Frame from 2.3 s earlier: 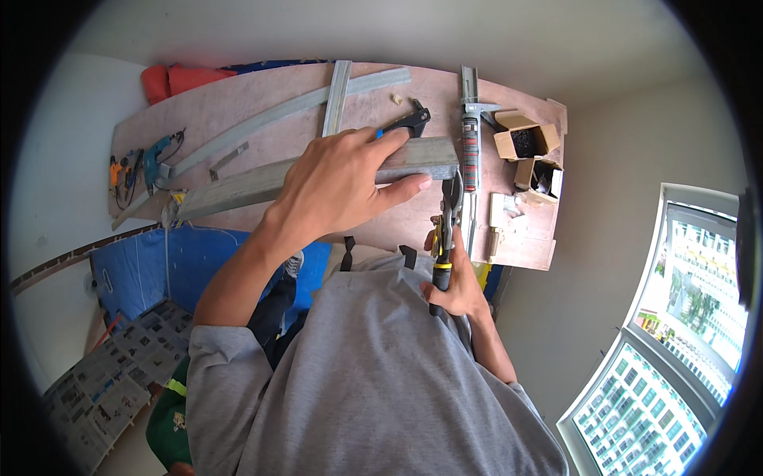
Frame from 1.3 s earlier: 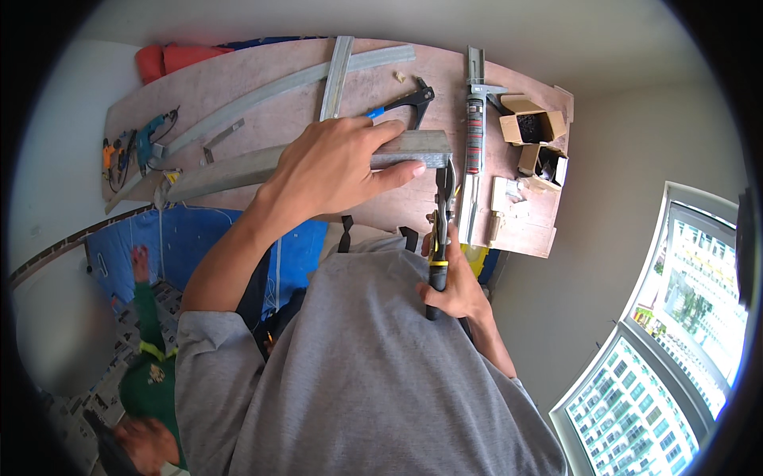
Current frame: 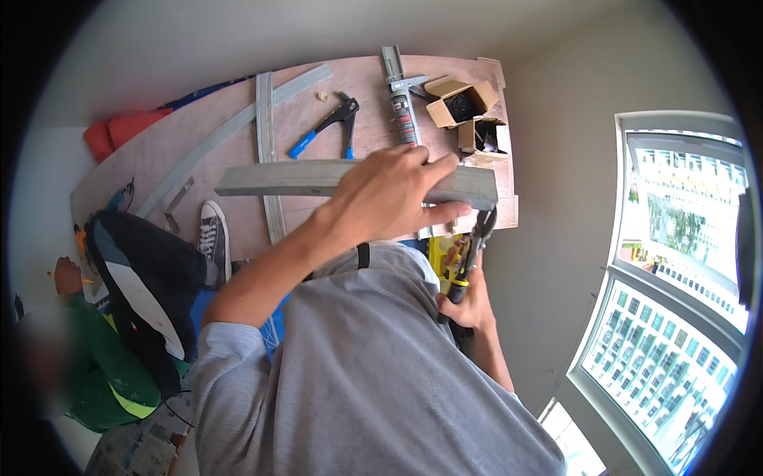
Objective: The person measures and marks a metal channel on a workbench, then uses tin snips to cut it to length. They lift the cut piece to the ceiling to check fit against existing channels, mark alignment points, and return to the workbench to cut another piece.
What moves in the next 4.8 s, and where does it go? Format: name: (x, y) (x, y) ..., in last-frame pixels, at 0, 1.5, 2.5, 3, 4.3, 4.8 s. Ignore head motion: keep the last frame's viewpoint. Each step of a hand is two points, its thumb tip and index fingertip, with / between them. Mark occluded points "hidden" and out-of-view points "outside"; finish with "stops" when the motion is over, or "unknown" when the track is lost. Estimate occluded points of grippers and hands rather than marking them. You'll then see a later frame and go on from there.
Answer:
grey metal channel: (337, 178) (331, 454) (336, 467) (325, 463) stops
black and yellow tin snips: (471, 258) (394, 383) (372, 402) (369, 400) (377, 402) (382, 401)
left hand: (462, 213)/(446, 159) (350, 434)/(321, 426) (334, 448)/(320, 443) (328, 444)/(314, 439) (338, 444)/(312, 439) (345, 440)/(319, 435)
right hand: (439, 296)/(456, 252) (426, 403)/(383, 377) (402, 414)/(367, 400) (400, 416)/(363, 397) (407, 419)/(366, 397) (412, 424)/(371, 390)

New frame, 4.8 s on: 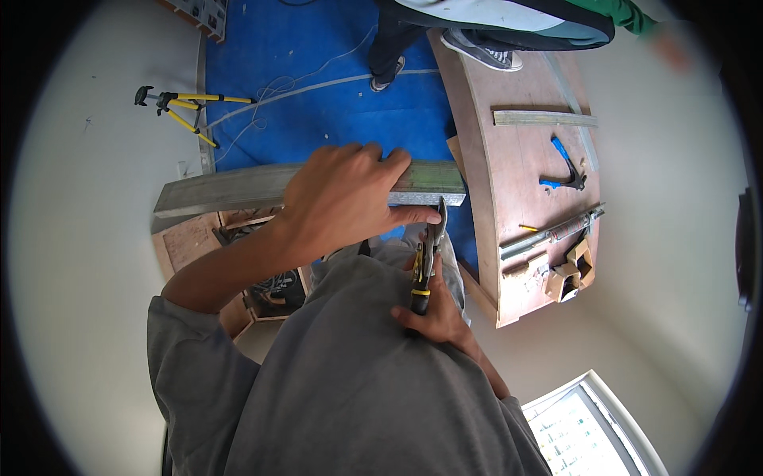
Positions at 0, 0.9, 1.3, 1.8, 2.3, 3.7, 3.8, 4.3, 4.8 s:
grey metal channel: (293, 186) (292, 194) (293, 196) (296, 192) (377, 167) (349, 176) (344, 177) (341, 170) (329, 170)
black and yellow tin snips: (427, 259) (422, 260) (421, 262) (421, 260) (452, 258) (442, 267) (439, 267) (436, 258) (433, 253)
left hand: (427, 223)/(388, 168) (422, 229)/(383, 168) (422, 234)/(383, 173) (424, 229)/(384, 174) (473, 220)/(442, 178) (470, 228)/(428, 185) (466, 229)/(424, 184) (461, 216)/(418, 173) (449, 217)/(407, 169)
right hand: (393, 314)/(432, 239) (398, 308)/(416, 252) (398, 310)/(416, 259) (398, 309)/(414, 258) (430, 302)/(443, 263) (414, 310)/(437, 266) (410, 311)/(434, 267) (412, 305)/(430, 254) (410, 297)/(424, 263)

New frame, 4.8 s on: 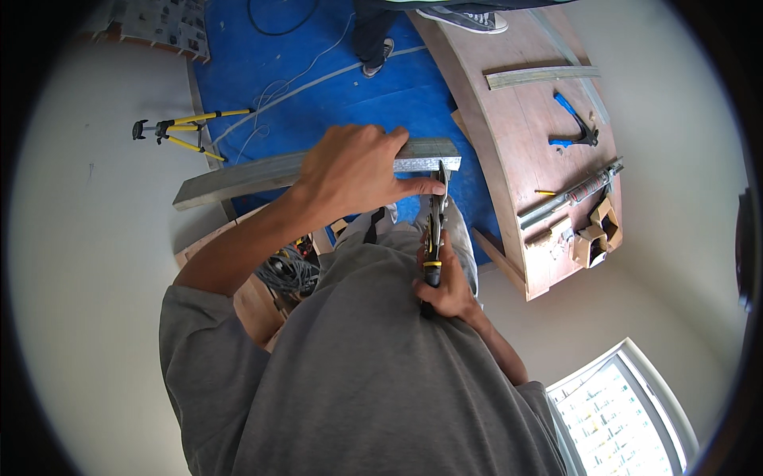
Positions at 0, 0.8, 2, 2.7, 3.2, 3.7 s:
grey metal channel: (305, 168) (304, 163) (433, 160) (437, 174) (451, 180) (457, 184)
black and yellow tin snips: (435, 233) (431, 222) (512, 198) (513, 180) (520, 188) (520, 195)
left hand: (437, 194)/(388, 151) (429, 189)/(380, 151) (522, 159)/(486, 144) (514, 142)/(480, 137) (524, 151)/(489, 147) (530, 161)/(498, 156)
right hand: (417, 282)/(428, 244) (417, 273)/(421, 240) (512, 242)/(515, 199) (523, 221)/(518, 183) (528, 225)/(522, 191) (527, 233)/(524, 200)

